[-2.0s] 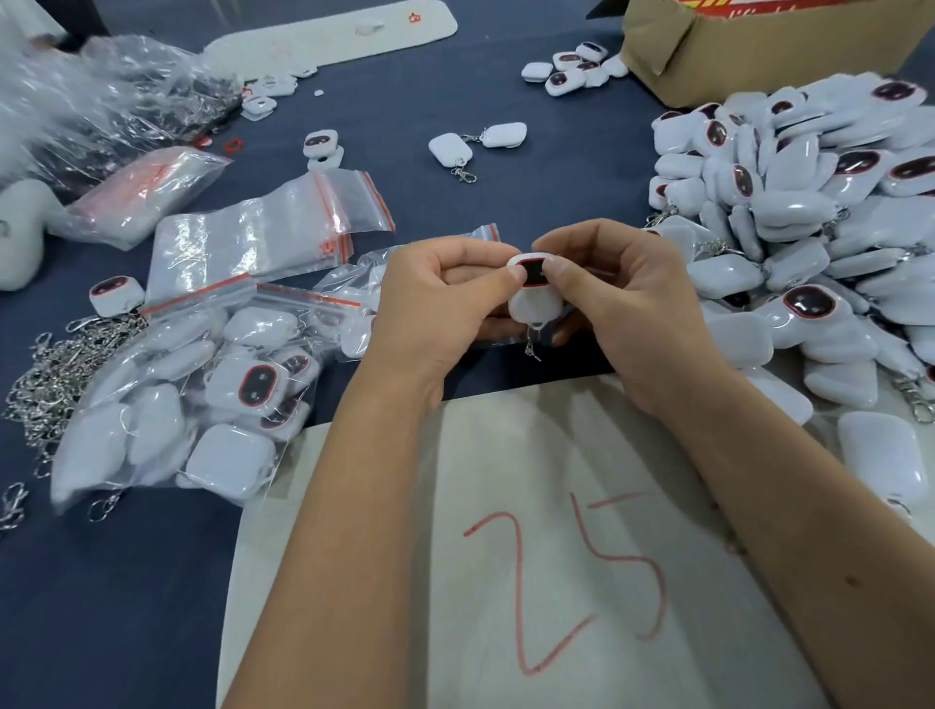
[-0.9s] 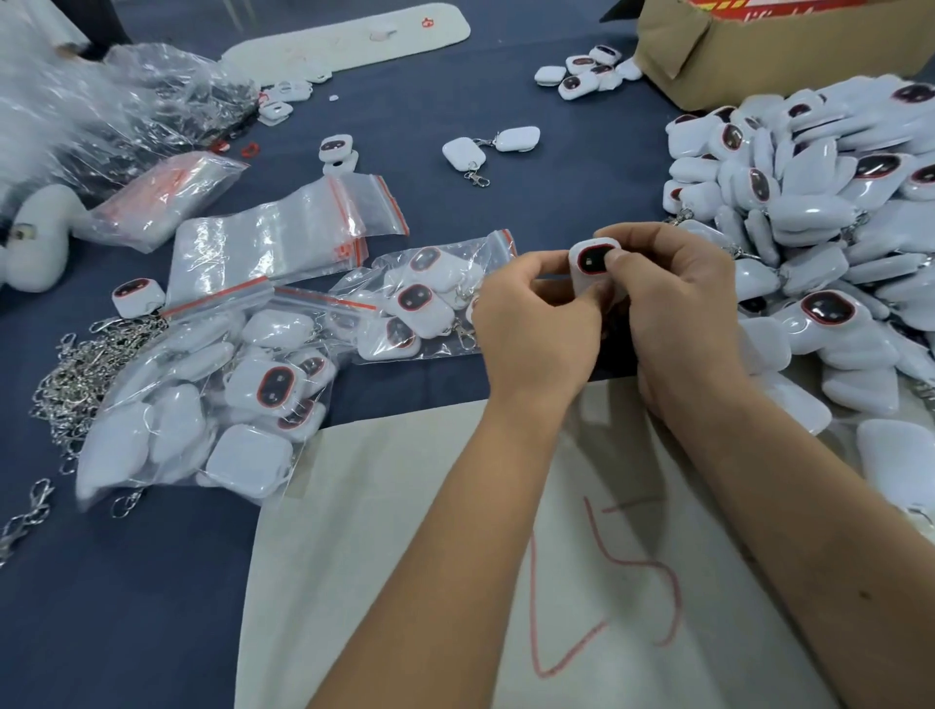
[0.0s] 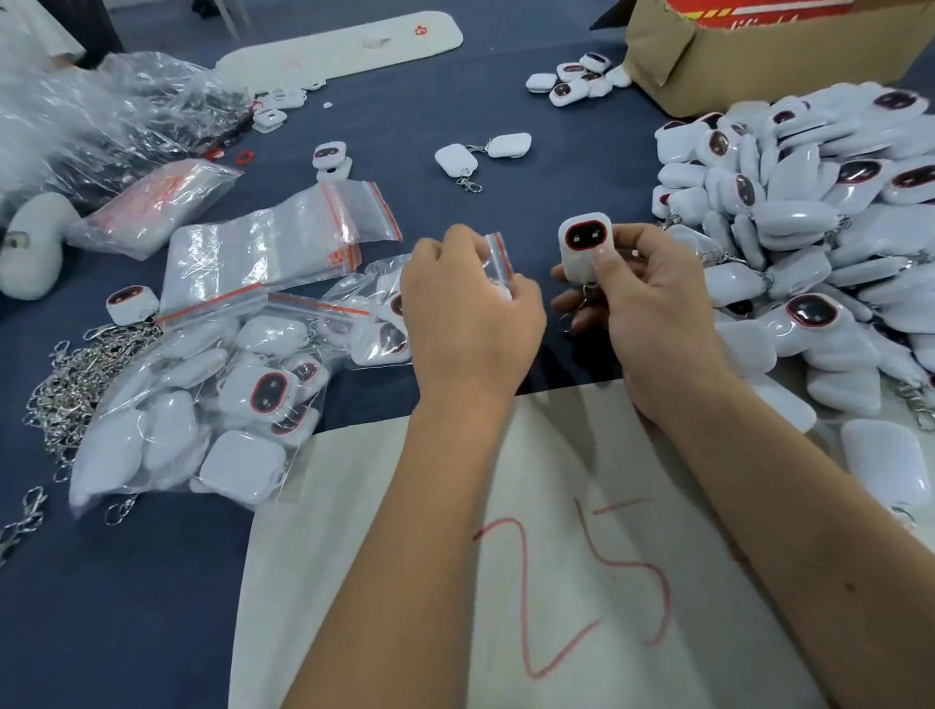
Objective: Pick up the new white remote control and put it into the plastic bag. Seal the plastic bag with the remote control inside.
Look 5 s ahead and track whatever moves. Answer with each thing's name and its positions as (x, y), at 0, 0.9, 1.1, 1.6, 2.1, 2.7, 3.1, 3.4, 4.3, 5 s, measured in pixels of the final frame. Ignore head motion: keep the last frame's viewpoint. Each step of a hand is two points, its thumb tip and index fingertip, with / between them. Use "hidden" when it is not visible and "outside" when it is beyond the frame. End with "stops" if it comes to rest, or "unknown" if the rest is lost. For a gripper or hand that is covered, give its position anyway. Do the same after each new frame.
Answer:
white keychain remote: (586, 247) (491, 275) hidden hidden hidden hidden hidden hidden hidden hidden
white keychain remote: hidden (665, 257) (665, 257) (665, 257) (633, 245) (545, 297) (546, 294) (545, 280) (552, 276) (725, 10)
clear zip bag with red seal holding remotes: (402, 304) (445, 297) (348, 308) (367, 310) (392, 304) stops
left hand: (509, 278)/(488, 257) (472, 239)/(464, 267) (492, 220)/(489, 245) (490, 229)/(488, 265) (517, 261)/(511, 290) (514, 275)/(523, 292) (517, 269)/(525, 281) (520, 252)/(528, 255) (532, 267)/(546, 264) (691, 37)/(697, 29)
right hand: (595, 236)/(585, 249) (495, 275)/(475, 254) (504, 275)/(488, 283) (506, 256)/(489, 289) (643, 246)/(634, 242) (571, 268)/(536, 288) (572, 260)/(540, 276) (576, 243)/(543, 246) (583, 236)/(558, 240) (723, 32)/(725, 26)

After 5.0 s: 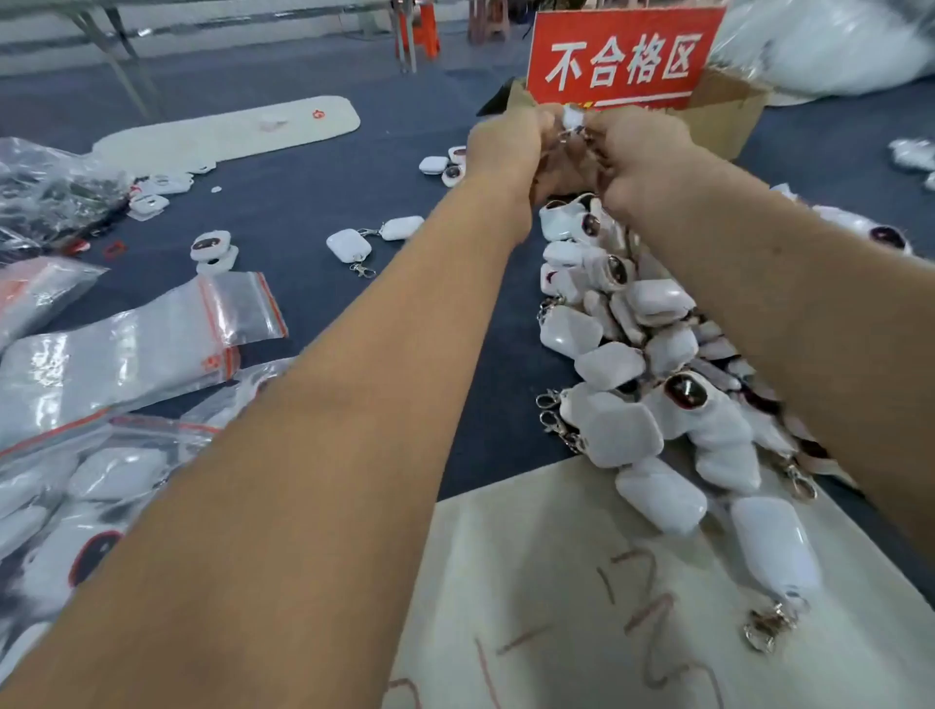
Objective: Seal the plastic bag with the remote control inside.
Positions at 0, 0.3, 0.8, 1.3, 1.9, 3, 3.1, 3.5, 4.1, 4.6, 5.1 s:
white keychain remote: (570, 330) (570, 330) (569, 343) (421, 370) (427, 391) (418, 391) (419, 390) (422, 391) (401, 359) (429, 365) (412, 371)
clear zip bag with red seal holding remotes: (256, 387) (256, 387) (256, 387) (256, 387) (256, 387) (256, 387) (256, 387) (256, 387) (256, 387) (258, 418) (243, 429)
left hand: (548, 140)/(554, 131) (536, 189)/(541, 194) (567, 353)/(544, 338) (388, 340)/(416, 372) (399, 374)/(410, 375) (400, 369)/(411, 381) (401, 368)/(412, 382) (428, 394)/(413, 386) (422, 374)/(398, 365) (381, 354)/(356, 365) (361, 363)/(371, 372)
right hand: (578, 133)/(580, 127) (597, 101)/(589, 102) (560, 192)/(548, 172) (425, 374)/(414, 353) (455, 357)/(422, 350) (437, 367)/(419, 355) (439, 368)/(421, 354) (437, 369)/(424, 360) (434, 352)/(416, 346) (464, 342)/(457, 358) (437, 359)/(427, 340)

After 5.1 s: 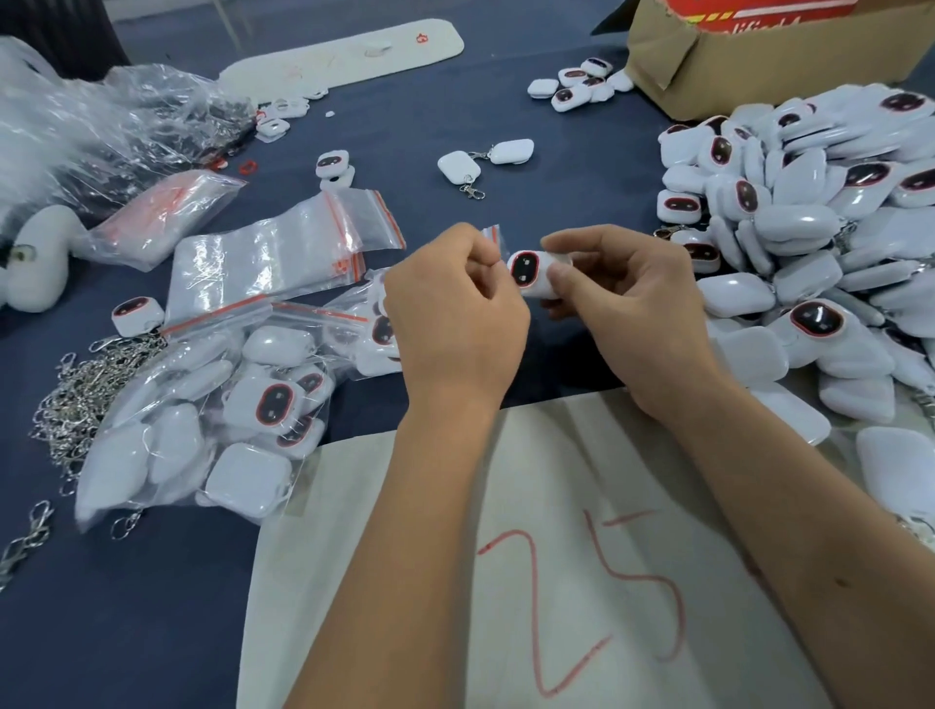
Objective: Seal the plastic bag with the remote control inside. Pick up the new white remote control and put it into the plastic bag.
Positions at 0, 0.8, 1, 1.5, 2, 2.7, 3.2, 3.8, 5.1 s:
white keychain remote: hidden (618, 264) (618, 264) (589, 257) (561, 250) (538, 284) (541, 292) (538, 282) (546, 267)
left hand: (487, 264)/(496, 273) (490, 248)/(503, 246) (480, 241)/(490, 237) (547, 301)/(562, 297) (489, 273)/(497, 255) (516, 265)/(521, 275) (517, 279)/(524, 284) (522, 267)/(532, 261) (505, 259)/(520, 240)
right hand: (557, 268)/(549, 249) (564, 315)/(507, 310) (552, 341)/(482, 335) (594, 301)/(558, 286) (555, 269)/(559, 256) (553, 279)/(525, 255) (563, 271)/(526, 269) (552, 267)/(529, 252) (534, 273)/(541, 260)

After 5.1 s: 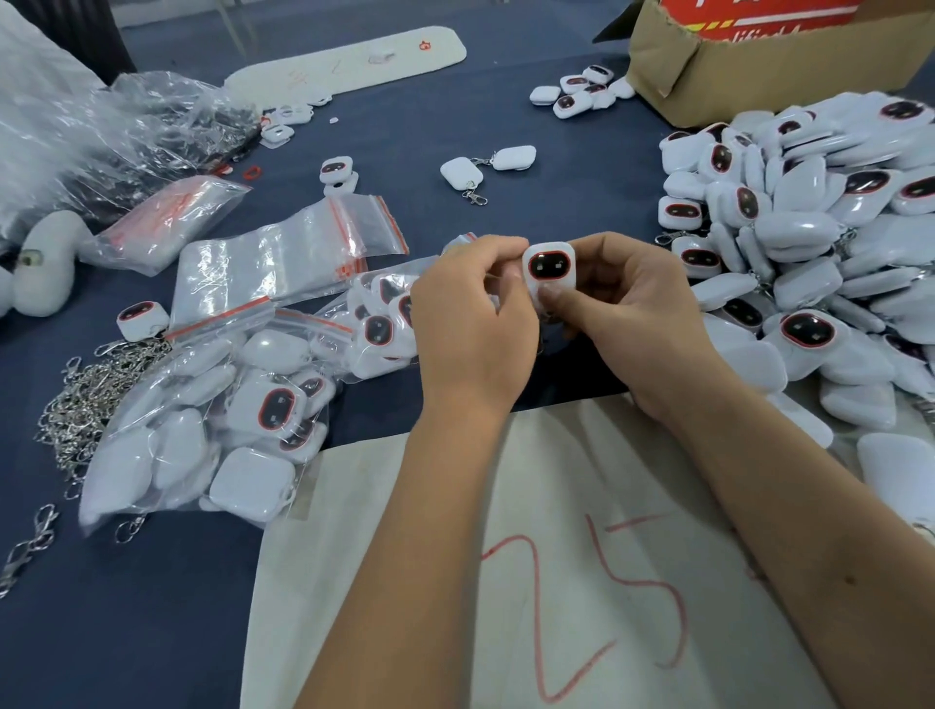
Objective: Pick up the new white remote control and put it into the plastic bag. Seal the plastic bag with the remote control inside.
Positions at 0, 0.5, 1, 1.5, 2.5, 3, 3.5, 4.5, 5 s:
white keychain remote: (549, 273) (572, 260) (539, 271) hidden hidden hidden hidden hidden hidden
clear zip bag with red seal holding remotes: (392, 313) (379, 314) (374, 325) (382, 331) (449, 313) (495, 273) (527, 231) (517, 253) (534, 286)
left hand: (508, 265)/(523, 246) (466, 290)/(463, 275) (485, 262)/(493, 265) (512, 256)/(525, 250) (513, 236)/(502, 237) (490, 214)/(472, 211) (444, 196)/(456, 182) (446, 167)/(458, 164) (557, 314)/(538, 302)
right hand: (537, 279)/(544, 266) (571, 254)/(575, 243) (556, 270)/(545, 261) (542, 273)/(531, 269) (555, 273)/(514, 256) (542, 238)/(542, 248) (548, 105)/(548, 79) (582, 142)/(581, 164) (593, 155)/(591, 181)

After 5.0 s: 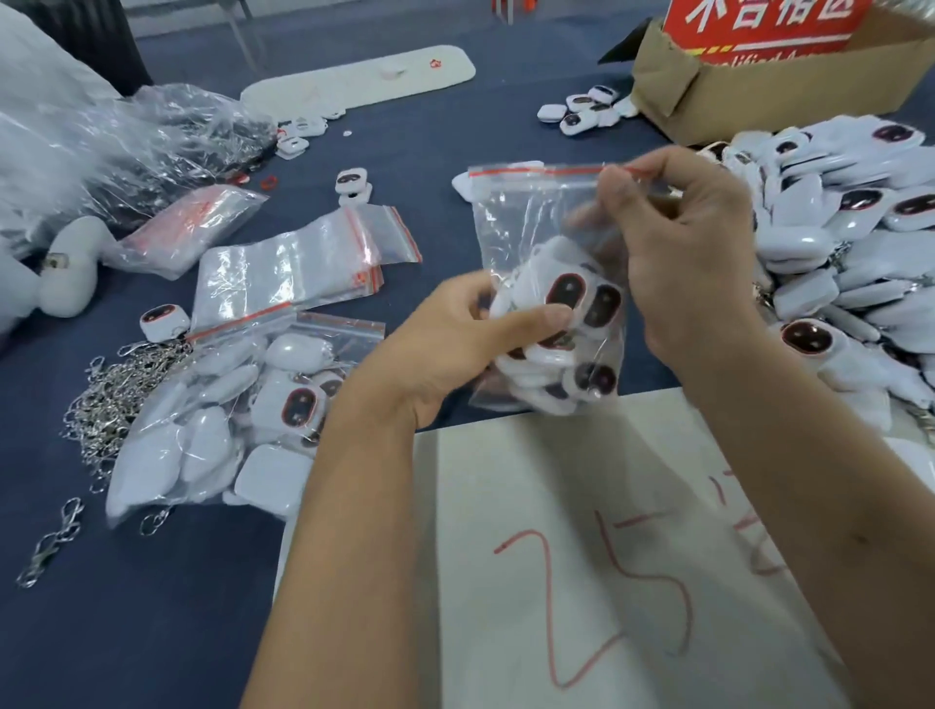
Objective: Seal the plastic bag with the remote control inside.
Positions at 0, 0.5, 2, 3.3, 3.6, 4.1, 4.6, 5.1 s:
clear zip bag with red seal holding remotes: (551, 292) (572, 389) (562, 395) (565, 385) (565, 370) (568, 354) stops
left hand: (568, 320)/(549, 310) (527, 334)/(526, 338) (537, 299)/(533, 308) (532, 304)/(525, 310) (515, 279)/(503, 300) (498, 272)/(500, 284) (502, 283)/(506, 288) (501, 280)/(498, 289)
right hand: (603, 172)/(601, 196) (559, 268)/(565, 301) (557, 285)/(552, 300) (554, 285)/(552, 298) (580, 266)/(578, 282) (597, 255)/(587, 278) (531, 259)/(529, 258) (522, 276)/(525, 278)

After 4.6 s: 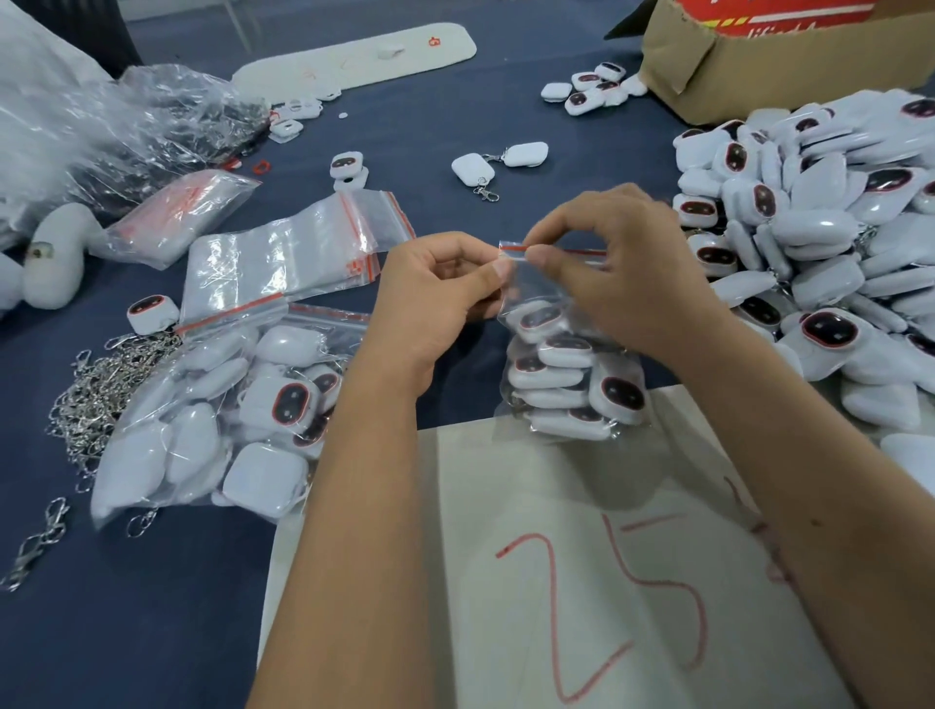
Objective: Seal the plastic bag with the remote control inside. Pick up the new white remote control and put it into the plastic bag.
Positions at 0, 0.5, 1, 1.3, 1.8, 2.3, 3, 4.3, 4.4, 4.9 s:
clear zip bag with red seal holding remotes: (573, 351) (571, 354) (571, 354) (571, 353) (570, 352) (569, 351) (560, 349) (499, 281) (500, 280) (258, 328)
left hand: (504, 272)/(508, 277) (502, 269)/(500, 278) (506, 269)/(503, 276) (509, 265)/(507, 274) (509, 266)/(506, 279) (509, 264)/(511, 273) (503, 266)/(505, 274) (430, 208)/(438, 216) (437, 201)/(435, 205) (253, 235)/(190, 237)
right hand: (534, 246)/(532, 245) (524, 265)/(528, 267) (525, 267)/(532, 269) (531, 265)/(536, 266) (533, 264)/(538, 264) (545, 262)/(550, 262) (560, 255)/(564, 268) (499, 298)/(510, 301) (500, 285)/(514, 297) (255, 276)/(272, 352)

